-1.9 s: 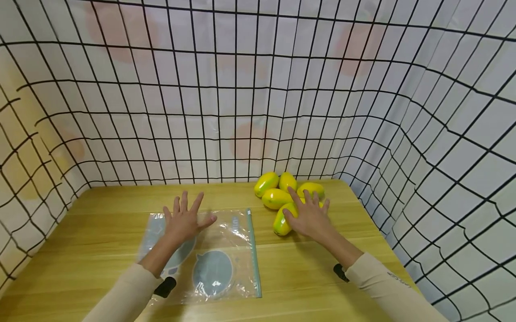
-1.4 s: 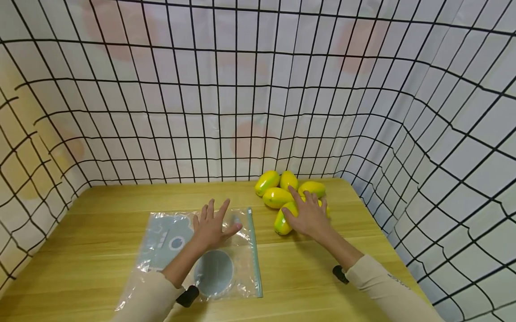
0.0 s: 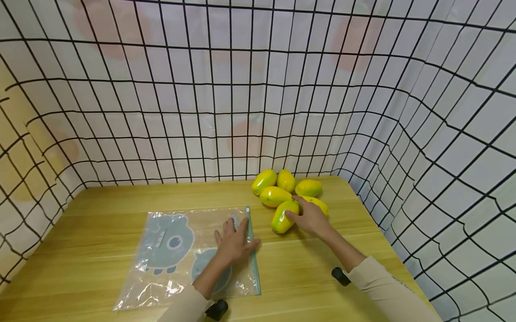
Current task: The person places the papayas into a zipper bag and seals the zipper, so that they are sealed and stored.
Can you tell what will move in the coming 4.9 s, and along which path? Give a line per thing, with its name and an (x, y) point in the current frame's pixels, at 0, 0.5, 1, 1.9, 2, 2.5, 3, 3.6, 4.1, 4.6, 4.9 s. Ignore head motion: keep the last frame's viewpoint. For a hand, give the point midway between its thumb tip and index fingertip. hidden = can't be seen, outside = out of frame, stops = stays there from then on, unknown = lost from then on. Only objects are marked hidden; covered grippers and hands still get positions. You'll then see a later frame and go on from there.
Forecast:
left hand: (256, 227) (256, 226) (254, 226) (253, 223) (253, 223) (253, 225) (252, 225) (253, 227) (252, 229) (246, 230) (245, 227)

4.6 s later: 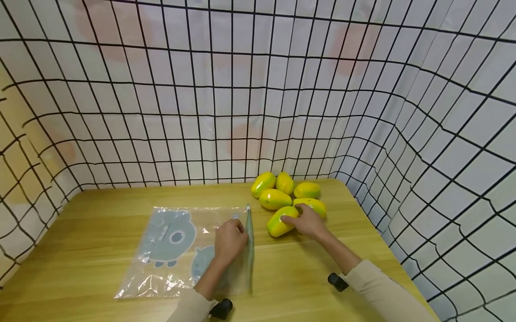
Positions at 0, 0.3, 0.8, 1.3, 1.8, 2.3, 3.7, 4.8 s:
yellow-green papaya: (282, 221) (281, 221) (281, 221) (281, 220) (280, 220) (277, 218) (260, 219) (248, 223)
left hand: (246, 232) (245, 229) (247, 227) (250, 226) (249, 228) (248, 227) (248, 219) (243, 218)
right hand: (293, 209) (291, 212) (291, 213) (287, 211) (286, 211) (285, 209) (271, 212) (259, 216)

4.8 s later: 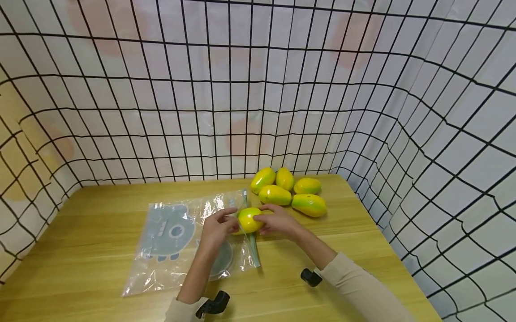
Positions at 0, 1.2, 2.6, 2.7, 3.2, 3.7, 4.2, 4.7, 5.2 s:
clear zipper bag with blue cartoon print: (194, 241) (191, 237) (188, 235) stops
yellow-green papaya: (247, 220) (238, 221) (234, 218) stops
right hand: (258, 213) (251, 217) (243, 220) (244, 219) (261, 208) (284, 196) (308, 191) (321, 195) (320, 198)

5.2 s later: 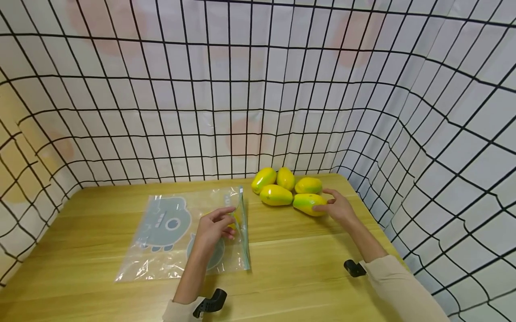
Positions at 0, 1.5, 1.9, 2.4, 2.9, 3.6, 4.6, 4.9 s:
yellow-green papaya: (310, 204) (312, 204) (313, 197) (303, 194) (289, 197) (269, 212) (254, 229) (250, 231)
right hand: (321, 197) (320, 202) (322, 195) (311, 192) (299, 195) (278, 209) (260, 225) (257, 227)

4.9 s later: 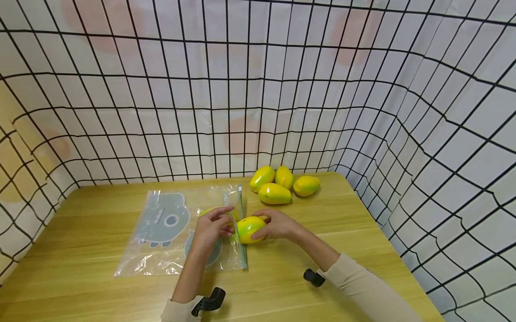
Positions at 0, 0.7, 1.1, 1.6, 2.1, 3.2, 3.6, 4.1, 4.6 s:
yellow-green papaya: (248, 230) (244, 230) (240, 231) (234, 233) (229, 236) (223, 238) stops
right hand: (255, 226) (256, 218) (253, 220) (250, 223) (245, 226) (240, 227) (254, 207) (271, 187) (272, 184)

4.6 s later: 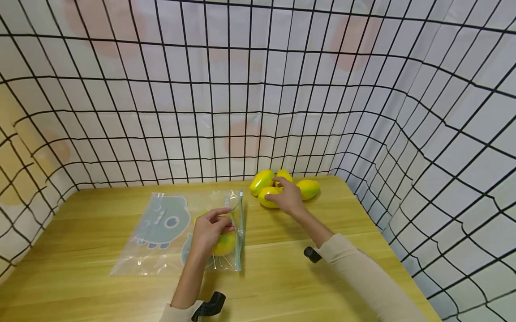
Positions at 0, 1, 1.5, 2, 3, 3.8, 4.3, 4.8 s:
yellow-green papaya: (272, 197) (268, 196) (268, 197) (267, 200) (266, 200) (269, 198) (265, 206) (259, 210)
right hand: (272, 187) (267, 192) (268, 196) (269, 198) (268, 198) (271, 195) (265, 196) (262, 198)

